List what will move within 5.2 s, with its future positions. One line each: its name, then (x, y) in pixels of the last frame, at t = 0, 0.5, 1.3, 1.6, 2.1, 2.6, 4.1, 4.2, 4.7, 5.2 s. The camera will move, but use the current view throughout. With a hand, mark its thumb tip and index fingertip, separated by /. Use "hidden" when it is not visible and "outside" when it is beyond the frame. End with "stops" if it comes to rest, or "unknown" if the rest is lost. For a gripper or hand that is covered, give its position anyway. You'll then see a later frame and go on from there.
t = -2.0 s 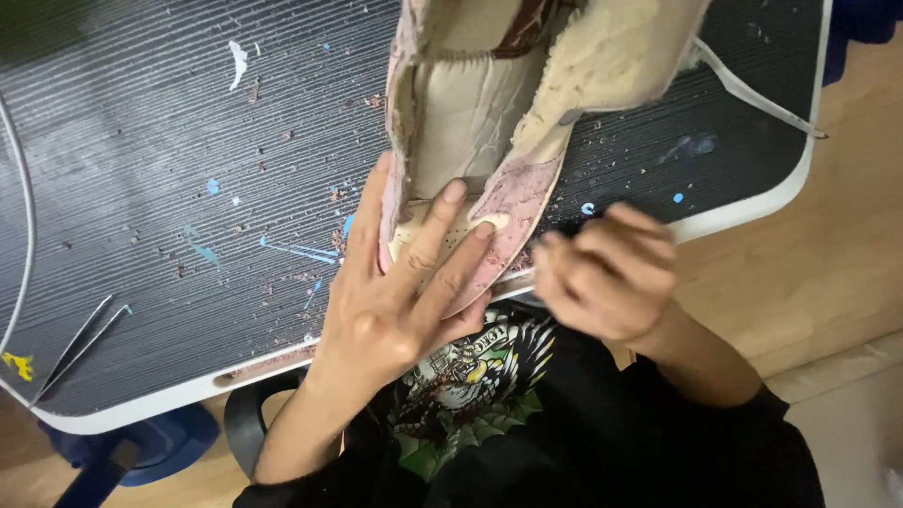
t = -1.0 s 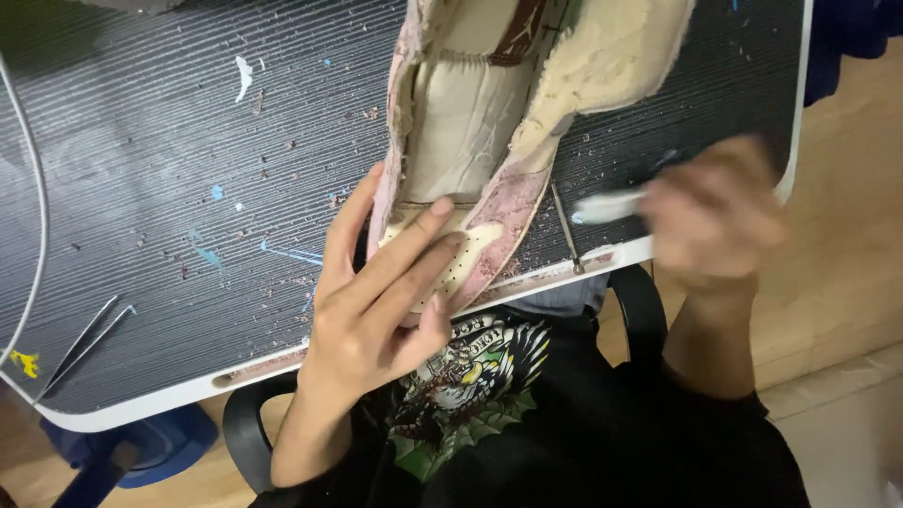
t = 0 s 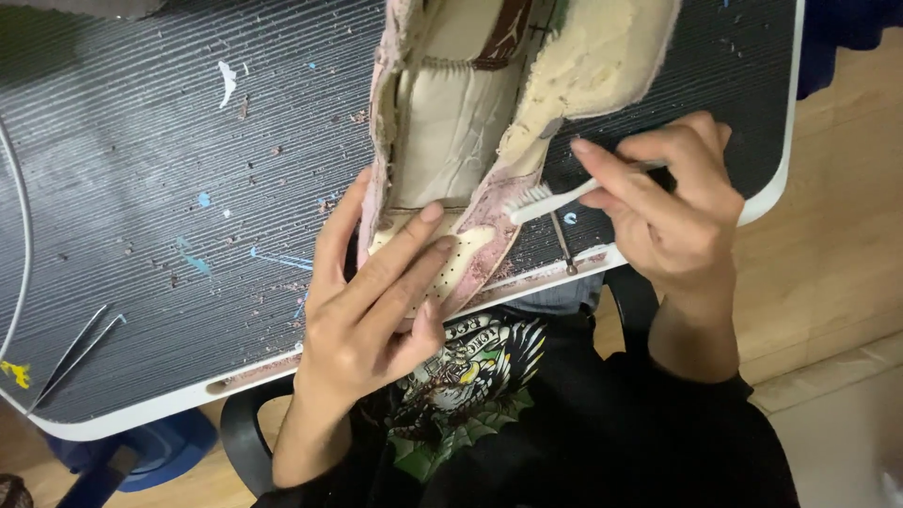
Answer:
white toothbrush: (586, 188) (546, 249) (526, 275) (527, 277) (560, 219) (566, 230) (495, 297) (584, 200) (565, 217) (542, 253)
left hand: (441, 288)/(447, 248) (436, 289)/(443, 246) (432, 285)/(443, 248) (440, 283)/(443, 247) (435, 281)/(440, 245) (434, 288)/(442, 246) (429, 288)/(435, 245) (425, 282)/(438, 244) (426, 288)/(429, 249) (362, 291)/(364, 270)
right hand: (582, 183)/(585, 151) (550, 233)/(549, 213) (541, 250)/(539, 229) (546, 248)/(538, 232) (552, 236)/(562, 185) (565, 224)/(579, 211) (529, 243)/(549, 241) (592, 183)/(603, 206) (573, 215)/(567, 218) (534, 251)/(553, 266)

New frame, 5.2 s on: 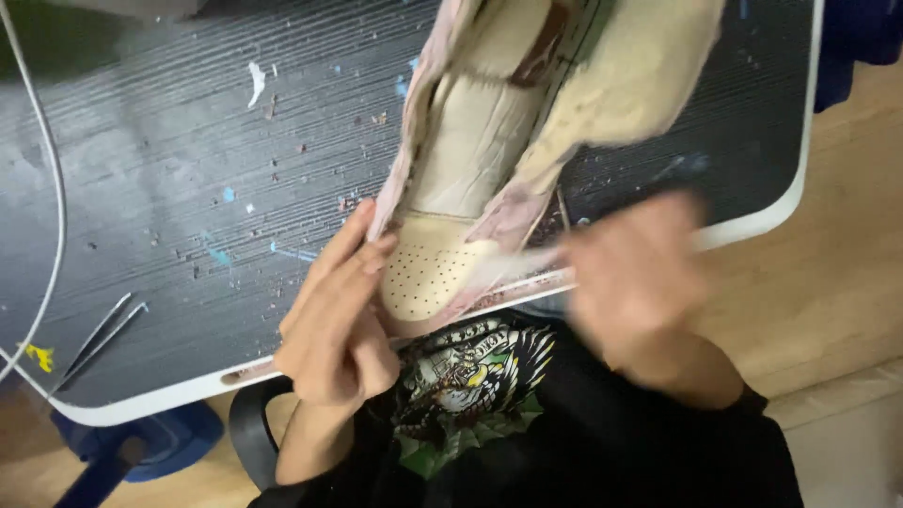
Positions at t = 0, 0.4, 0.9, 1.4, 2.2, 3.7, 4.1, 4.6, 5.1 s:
pink and cream high-top sneaker: (491, 147) (497, 151) (500, 149) (497, 145) (480, 142) (467, 163) (478, 178) (503, 174) (503, 174)
white toothbrush: (553, 255) (460, 324) (480, 332) (474, 356) (666, 155) stops
thin metal pick tool: (564, 214) (564, 214) (564, 214) (564, 214) (586, 209) hidden (574, 339) (523, 345) (515, 346)
left hand: (375, 287)/(379, 265) (337, 290)/(375, 265) (353, 291)/(380, 267) (360, 279)/(381, 262) (481, 389)/(458, 346) (445, 368)/(392, 290) (476, 383)/(416, 288) (473, 327)/(429, 259) (488, 304)/(415, 216)
right hand: (546, 252)/(563, 268) (496, 265)/(550, 257) (524, 277)/(541, 277) (522, 306)/(529, 293) (580, 218)/(605, 229) (555, 341)/(519, 322) (548, 343)/(524, 322) (541, 362)/(530, 361) (528, 360)/(546, 372)

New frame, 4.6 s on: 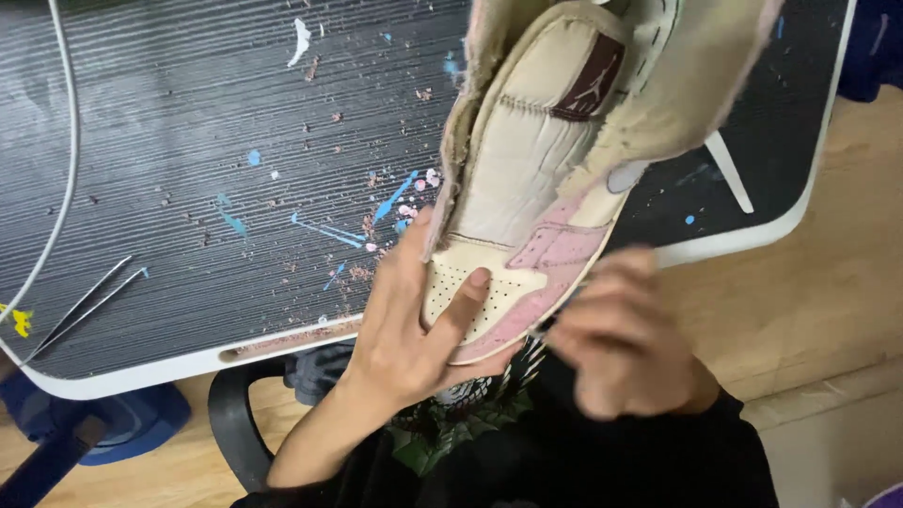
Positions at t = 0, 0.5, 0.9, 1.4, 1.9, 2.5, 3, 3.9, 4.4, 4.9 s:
pink and cream high-top sneaker: (543, 167) (544, 167) (560, 173) (570, 175) stops
thin metal pick tool: (550, 339) (539, 340) (531, 340) (558, 306) (576, 297) (574, 299) (574, 298) (575, 295) (544, 313) (551, 307)
left hand: (505, 317)/(468, 245) (524, 294)/(463, 198) (503, 280)/(506, 268) (524, 316)/(510, 263) (503, 282)/(515, 259) (504, 285)/(517, 261) (495, 267)/(518, 259) (529, 322)/(521, 261) (527, 321)/(519, 262) (507, 286)/(519, 258)
right hand: (576, 355)/(560, 354) (555, 354)/(572, 367) (549, 334)/(563, 357) (553, 318)/(555, 332) (583, 313)/(569, 321) (588, 318)/(567, 330) (579, 303)/(569, 318) (582, 301)/(567, 315) (582, 312)/(555, 315) (588, 311)/(559, 318)

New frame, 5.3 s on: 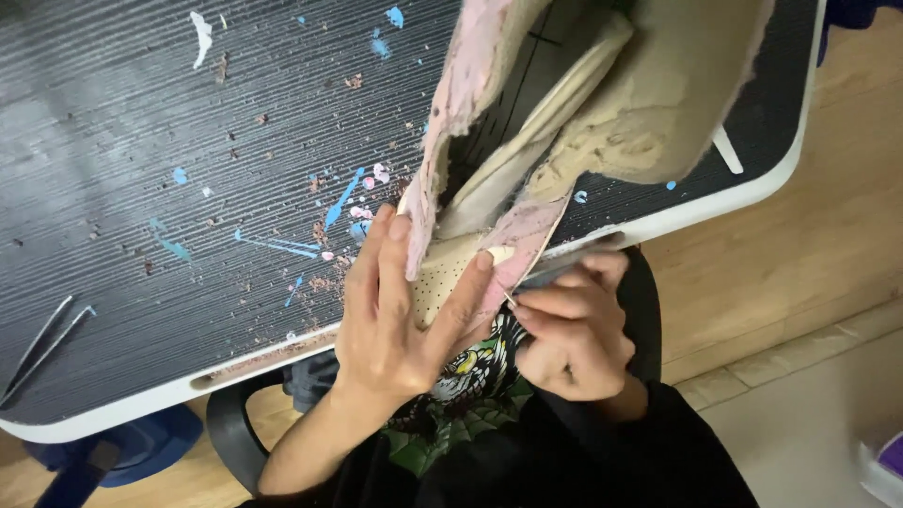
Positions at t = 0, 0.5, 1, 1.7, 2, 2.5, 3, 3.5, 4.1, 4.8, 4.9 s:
pink and cream high-top sneaker: (536, 155) (539, 156) (536, 154) (551, 156) (549, 155) (547, 154) (550, 155) (551, 157) (559, 157) stops
thin metal pick tool: (519, 309) (543, 296) (570, 278) (566, 275) (570, 272) (571, 274) (573, 274) (593, 312) (584, 329) (595, 333) (605, 328)
left hand: (487, 293)/(478, 257) (481, 268)/(480, 254) (499, 313)/(478, 256) (481, 324)/(470, 255) (483, 315)/(471, 254) (483, 314)/(468, 255) (484, 316)/(470, 256) (482, 308)/(469, 251) (473, 276)/(467, 249) (484, 293)/(470, 252) (484, 286)/(469, 251)
right hand: (561, 311)/(546, 322) (583, 301)/(547, 311) (588, 279)/(572, 302) (567, 273)/(562, 282) (581, 269)/(568, 280) (588, 267)/(570, 279) (575, 276)/(566, 281) (569, 279)/(590, 261) (549, 309)/(553, 293) (546, 301)/(543, 296) (554, 319)/(547, 287)

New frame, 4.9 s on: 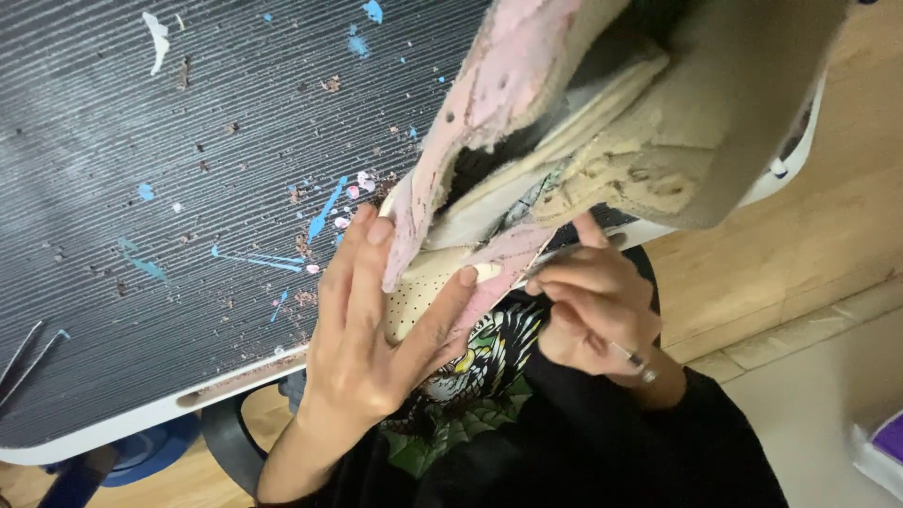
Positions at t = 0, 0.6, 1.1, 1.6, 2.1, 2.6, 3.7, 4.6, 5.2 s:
thin metal pick tool: (604, 339) (582, 344) (577, 322) (598, 322) (607, 320) (603, 320) (599, 326) (600, 321) (607, 318)
left hand: (476, 296)/(458, 264) (467, 286)/(455, 260) (463, 280)/(449, 257) (466, 282)/(444, 254) (465, 288)/(457, 261) (467, 294)/(455, 262) (475, 303)/(457, 262) (463, 290)/(456, 263) (473, 298)/(460, 264)
right hand: (550, 329)/(542, 296) (547, 295)/(540, 292) (551, 307)/(545, 285) (562, 300)/(546, 284) (554, 300)/(534, 280) (557, 303)/(529, 281) (558, 300)/(536, 280) (565, 297)/(543, 282) (568, 292)/(550, 289)

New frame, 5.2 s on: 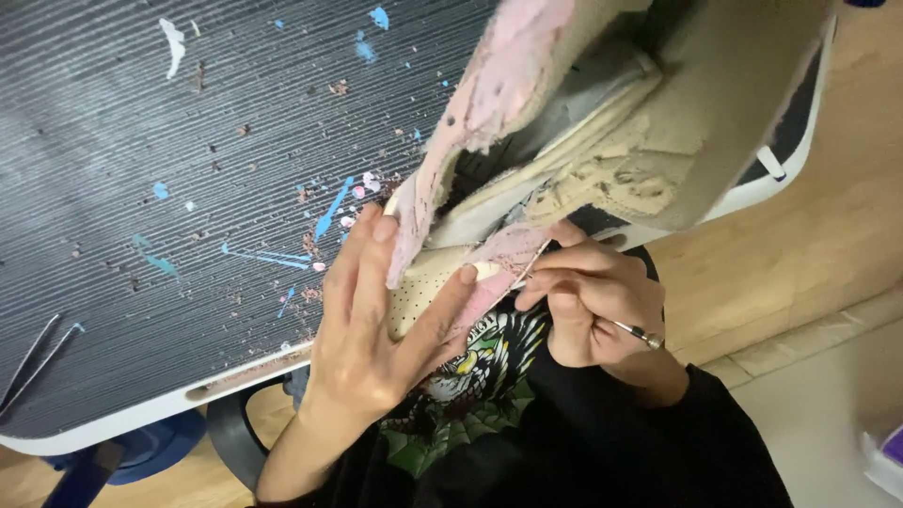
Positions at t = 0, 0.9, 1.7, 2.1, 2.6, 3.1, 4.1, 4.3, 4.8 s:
left hand: (473, 296)/(460, 262) (477, 307)/(456, 259) (477, 320)/(460, 264) (471, 297)/(451, 259) (473, 311)/(459, 262) (477, 319)/(458, 262) (476, 315)/(459, 263) (475, 320)/(462, 266) (462, 296)/(458, 260)
right hand: (565, 290)/(549, 287) (572, 283)/(556, 279) (575, 278)/(559, 282) (576, 282)/(558, 285) (576, 285)/(543, 293) (573, 283)/(543, 279) (578, 281)/(550, 278) (574, 301)/(547, 285) (583, 289)/(549, 282)

